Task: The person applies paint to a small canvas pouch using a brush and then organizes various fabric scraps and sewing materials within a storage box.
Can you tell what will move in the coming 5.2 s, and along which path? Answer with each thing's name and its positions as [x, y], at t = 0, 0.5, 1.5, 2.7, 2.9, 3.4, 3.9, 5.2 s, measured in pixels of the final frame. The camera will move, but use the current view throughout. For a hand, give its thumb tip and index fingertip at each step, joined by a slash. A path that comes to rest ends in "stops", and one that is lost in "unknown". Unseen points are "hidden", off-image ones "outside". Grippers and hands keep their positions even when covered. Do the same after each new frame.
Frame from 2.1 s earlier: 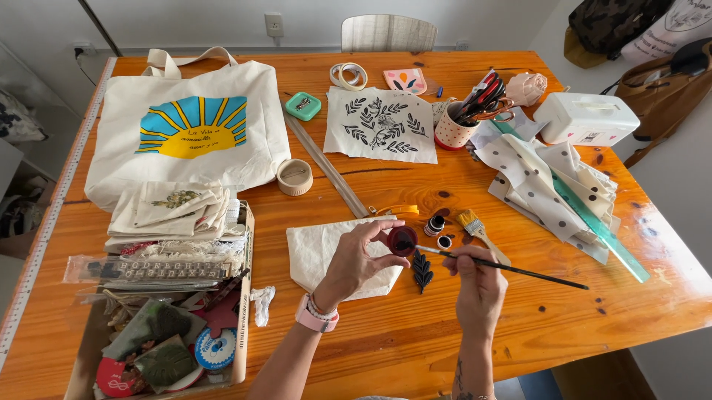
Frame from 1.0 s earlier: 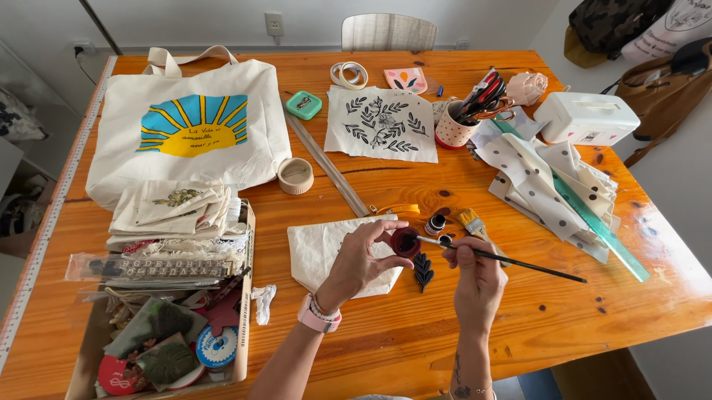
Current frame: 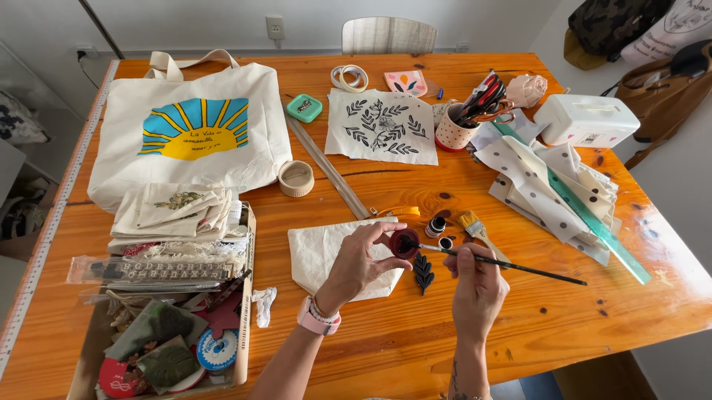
right hand: [468, 251]/[455, 251] [461, 249]/[453, 248] [457, 252]/[452, 250] [455, 243]/[450, 243] [451, 247]/[444, 247] [453, 246]/[448, 245] [460, 246]/[455, 246] [453, 242]/[446, 243]

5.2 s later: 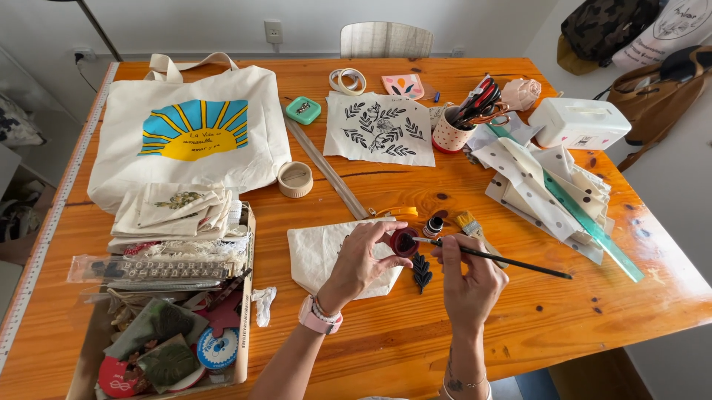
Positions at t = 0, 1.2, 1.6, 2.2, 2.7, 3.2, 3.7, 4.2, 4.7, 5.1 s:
thin black paintbrush: hidden hidden hidden hidden [503, 289] [469, 326] [450, 317] stops
round dark red stamp: [404, 242] [401, 236] [403, 239] [401, 238] [391, 230] [365, 233] [355, 250] [377, 278] [396, 237] [378, 248]
left hand: [410, 266]/[403, 224] [406, 261]/[399, 220] [409, 258]/[404, 221] [406, 258]/[401, 221] [398, 254]/[389, 213] [373, 250]/[366, 213] [362, 271]/[357, 235] [377, 304]/[380, 261] [389, 289]/[384, 272] [407, 324]/[391, 279]
right hand: [452, 239]/[445, 240] [444, 250]/[440, 247] [450, 241]/[444, 243] [458, 240]/[450, 245] [489, 266]/[490, 258] [469, 284]/[449, 269] [473, 283]/[454, 268] [391, 278]/[377, 270] [411, 245]/[401, 233] [376, 259]/[379, 242]

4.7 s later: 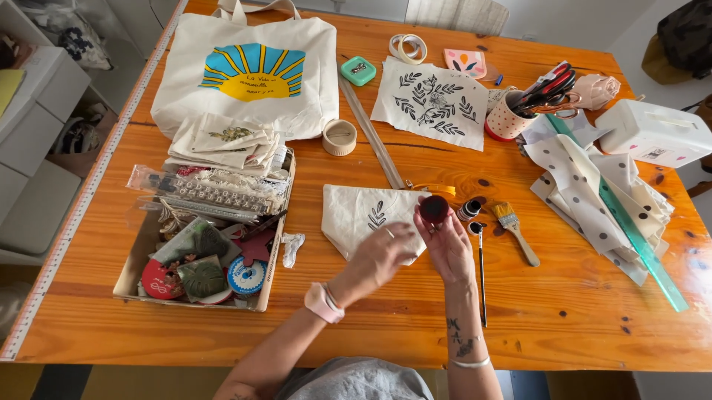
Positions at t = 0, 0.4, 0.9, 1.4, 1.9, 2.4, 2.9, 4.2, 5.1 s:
round dark red stamp: [434, 209] [412, 219] [428, 212] [480, 227] [473, 239] [470, 242] [476, 246] [511, 263] [562, 273]
small canvas zipper pouch: [374, 223] [374, 223] [376, 223] [379, 225] [381, 225] [380, 228] [387, 237] [411, 222] [449, 255]
left hand: [417, 258]/[415, 240] [427, 296]/[418, 251] [423, 282]/[418, 242] [379, 256]/[371, 232] [361, 210]/[361, 211] [354, 207]/[338, 186] [407, 201]/[396, 205] [416, 168]/[407, 186] [438, 217]/[446, 228]
right hand: [447, 220]/[439, 206] [407, 229]/[414, 213] [424, 222]/[431, 209] [494, 238]/[488, 223] [486, 252]/[481, 230] [482, 258]/[480, 234] [488, 263]/[485, 241] [532, 279]/[521, 247] [578, 290]/[561, 260]

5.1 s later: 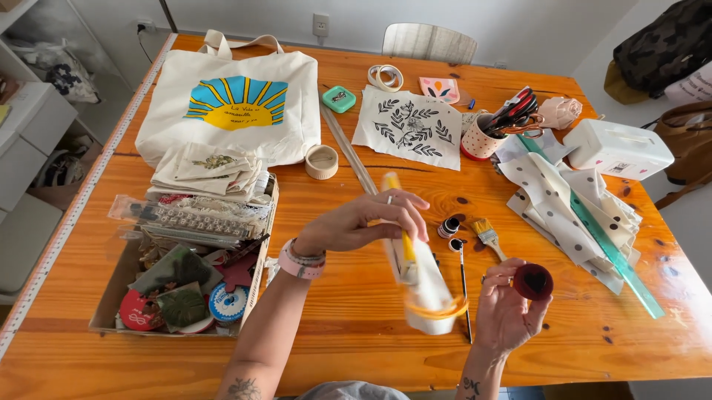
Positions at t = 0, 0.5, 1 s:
round dark red stamp: [533, 282] [509, 278] [507, 276]
small canvas zipper pouch: [417, 267] [388, 280] [350, 243]
left hand: [404, 231]/[412, 241] [395, 217]/[404, 226] [372, 201]/[372, 207]
right hand: [548, 297]/[531, 270] [526, 293]/[509, 264] [520, 295]/[514, 264]

